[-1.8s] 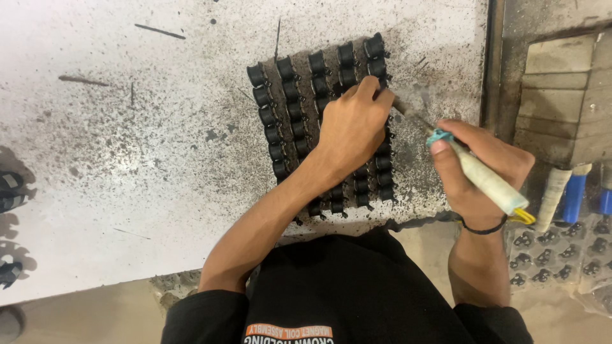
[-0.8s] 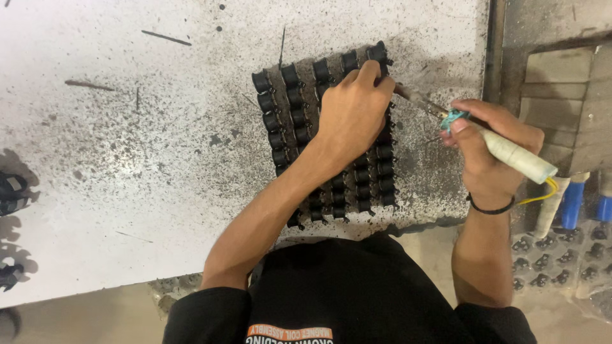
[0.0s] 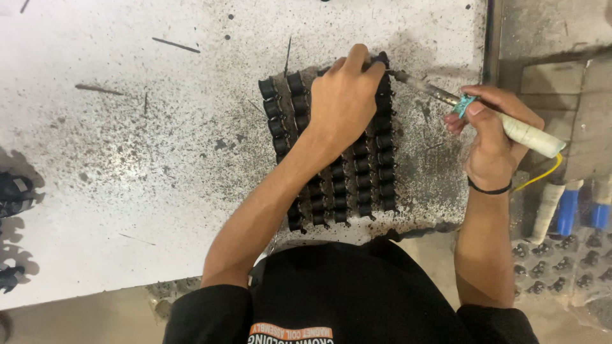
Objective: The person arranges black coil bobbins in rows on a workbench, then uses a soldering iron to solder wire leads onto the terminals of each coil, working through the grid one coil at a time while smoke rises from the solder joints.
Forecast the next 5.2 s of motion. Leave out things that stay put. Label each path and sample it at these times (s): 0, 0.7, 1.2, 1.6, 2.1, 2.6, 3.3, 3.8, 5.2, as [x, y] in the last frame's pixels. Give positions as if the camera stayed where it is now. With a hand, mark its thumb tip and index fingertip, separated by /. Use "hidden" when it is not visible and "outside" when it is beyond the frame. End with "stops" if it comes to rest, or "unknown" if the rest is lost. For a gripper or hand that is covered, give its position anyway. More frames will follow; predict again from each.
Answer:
soldering iron with teal collar and yellow cord: [478, 112] [498, 111] [450, 120] [442, 112] [448, 143] [441, 140] [444, 166] [437, 166] [452, 192]
thin solder wire: [387, 72] [372, 76] [362, 80] [370, 74] [354, 97] [369, 95] [361, 121] hidden [352, 130]
left hand: [362, 85]/[373, 74] [359, 73]/[372, 66] [338, 94]/[349, 82] [349, 93]/[358, 80] [330, 111]/[343, 93] [349, 116]/[356, 106] [344, 133]/[352, 121] [356, 138]/[361, 123] [346, 153]/[346, 142]
right hand: [478, 106]/[469, 98] [496, 103]/[492, 87] [447, 110]/[440, 96] [430, 103]/[427, 88] [445, 135]/[435, 123] [430, 130]/[428, 119] [445, 162]/[439, 144] [420, 155]/[423, 143] [453, 184]/[451, 169]

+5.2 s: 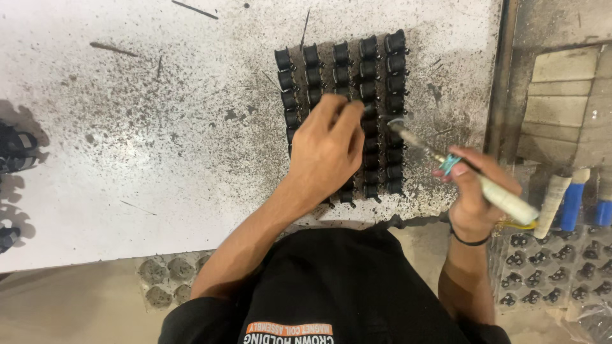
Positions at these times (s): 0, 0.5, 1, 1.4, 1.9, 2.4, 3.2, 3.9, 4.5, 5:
soldering iron with teal collar and yellow cord: [462, 172] [450, 185] [463, 188] [451, 203] [443, 205] [450, 224] [453, 224] [442, 242] [440, 245] [437, 263]
thin solder wire: [364, 104] [381, 135] [372, 127] [379, 153] [377, 163] [375, 172] [378, 166] [378, 188] [375, 195] [372, 201]
left hand: [357, 128]/[358, 116] [368, 148]/[375, 139] [364, 140]/[364, 130] [366, 163]/[373, 154] [374, 163]/[377, 155] [360, 183]/[368, 172] [370, 175]/[372, 165] [365, 204]/[372, 190] [374, 194]/[377, 185] [359, 215]/[369, 203]
right hand: [464, 163]/[462, 149] [446, 175]/[443, 163] [462, 178]/[458, 161] [450, 198]/[445, 181] [431, 197]/[437, 185] [450, 220]/[445, 202] [447, 214]/[445, 198] [438, 236]/[438, 219] [428, 240]/[431, 223] [439, 263]/[436, 244]

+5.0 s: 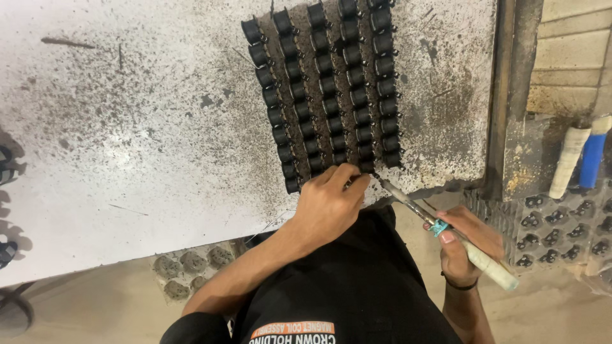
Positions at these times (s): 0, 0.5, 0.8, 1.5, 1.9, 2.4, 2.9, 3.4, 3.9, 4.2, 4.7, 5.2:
soldering iron with teal collar and yellow cord: [447, 233] [443, 232] [444, 232] [416, 240] [410, 243] [433, 216] [422, 218] [416, 220] [426, 202] [420, 200] [421, 200] [428, 179]
thin solder wire: [370, 175] [361, 178] [356, 180] [344, 184] [342, 179] [340, 170] [350, 170] [347, 160] [345, 148] [351, 149] [347, 140] [343, 130]
left hand: [358, 192]/[367, 177] [365, 190]/[367, 183] [368, 186]/[372, 176] [331, 199]/[338, 187] [340, 201]/[344, 189] [312, 192]/[323, 168] [336, 188]/[343, 171] [337, 181]/[342, 166] [326, 171]/[337, 144] [335, 171]/[343, 151] [336, 166]/[341, 149] [323, 146]/[335, 124]
right hand: [448, 234]/[444, 213] [435, 223]/[434, 206] [439, 226]/[437, 212] [410, 236]/[411, 218] [401, 235]/[405, 218] [440, 214]/[432, 200] [419, 214]/[419, 196] [409, 213]/[409, 198] [426, 199]/[421, 179] [417, 194]/[415, 175] [412, 191]/[413, 176] [429, 176]/[424, 157]

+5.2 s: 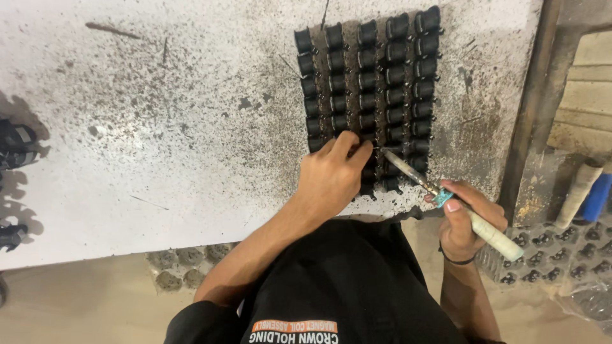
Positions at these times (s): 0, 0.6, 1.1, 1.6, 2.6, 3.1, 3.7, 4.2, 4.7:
soldering iron with teal collar and yellow cord: [452, 204] [445, 206] [468, 197] [457, 182] [459, 164] [449, 162] [469, 154] [460, 141] [449, 139]
thin solder wire: [376, 148] hidden hidden [379, 129] [374, 87] [375, 93] [376, 100] [374, 82] [375, 84]
left hand: [353, 162]/[369, 142] [367, 165]/[373, 153] [341, 173]/[362, 149] [358, 147]/[370, 130] [344, 104]/[363, 76] [361, 129]/[368, 116] [346, 107]/[365, 93] [349, 92]/[362, 80] [369, 108]/[370, 96]
right hand: [454, 202]/[449, 182] [437, 198]/[439, 178] [469, 194]/[462, 176] [462, 179]/[454, 161] [463, 161]/[456, 142] [443, 154]/[444, 134] [468, 144]/[464, 126] [464, 134]/[457, 118] [436, 127]/[441, 114]

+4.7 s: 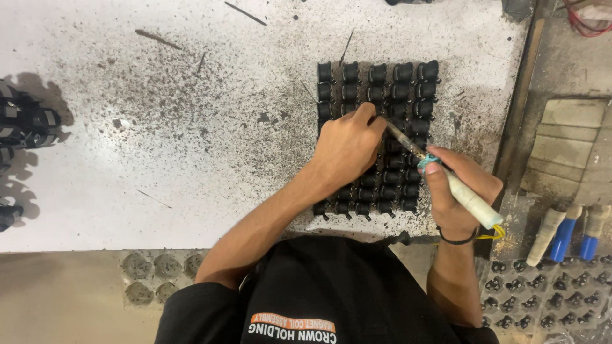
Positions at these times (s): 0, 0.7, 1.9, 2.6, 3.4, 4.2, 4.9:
soldering iron with teal collar and yellow cord: [440, 172] [444, 173] [530, 225] stops
white soldering iron with green cord: [552, 222] [552, 222] [539, 221] [443, 224] [446, 157] [437, 146] [449, 128]
thin solder wire: [380, 118] [382, 121] hidden [451, 250] [380, 101] [388, 99] [388, 85]
left hand: [371, 139]/[373, 129] [371, 126]/[374, 119] [421, 266]/[424, 262] [445, 253]/[453, 248] [359, 110]/[373, 94] [369, 114]/[379, 97] [365, 98]/[374, 87]
right hand: [430, 161]/[434, 151] [435, 163]/[439, 147] [526, 242]/[538, 240] [440, 261]/[454, 251] [450, 163]/[454, 146] [438, 147]/[447, 143] [458, 128]/[458, 122]

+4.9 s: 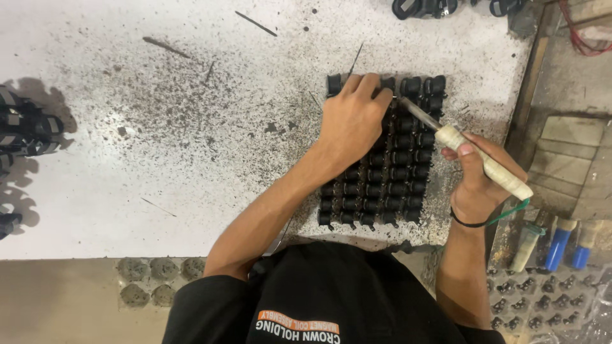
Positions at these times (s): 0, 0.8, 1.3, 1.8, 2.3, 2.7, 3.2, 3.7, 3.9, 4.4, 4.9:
white soldering iron with green cord: [457, 143] [458, 138] [436, 135] [432, 133] [429, 130] [435, 156] [427, 156] [438, 166] [428, 181] [423, 177] [430, 184]
thin solder wire: [396, 97] [398, 88] [365, 91] [370, 91] [365, 99] [360, 106] [370, 111] [358, 107] [357, 128] [368, 130] [354, 129]
left hand: [372, 110]/[382, 99] [379, 109]/[392, 89] [342, 107]/[355, 91] [352, 109]/[356, 99] [358, 107]/[365, 91] [335, 121]/[348, 100] [350, 129]/[357, 116] [339, 122]/[347, 111] [337, 144]/[349, 124] [348, 145]/[355, 132] [336, 146]/[346, 132]
right hand: [466, 144]/[466, 137] [467, 139]/[470, 129] [446, 138]/[447, 128] [437, 134]/[440, 123] [430, 129]/[436, 119] [442, 156]/[443, 145] [431, 155]/[435, 143] [448, 166]/[448, 155] [435, 184]/[438, 171] [428, 177]/[431, 167] [439, 187]/[442, 175]

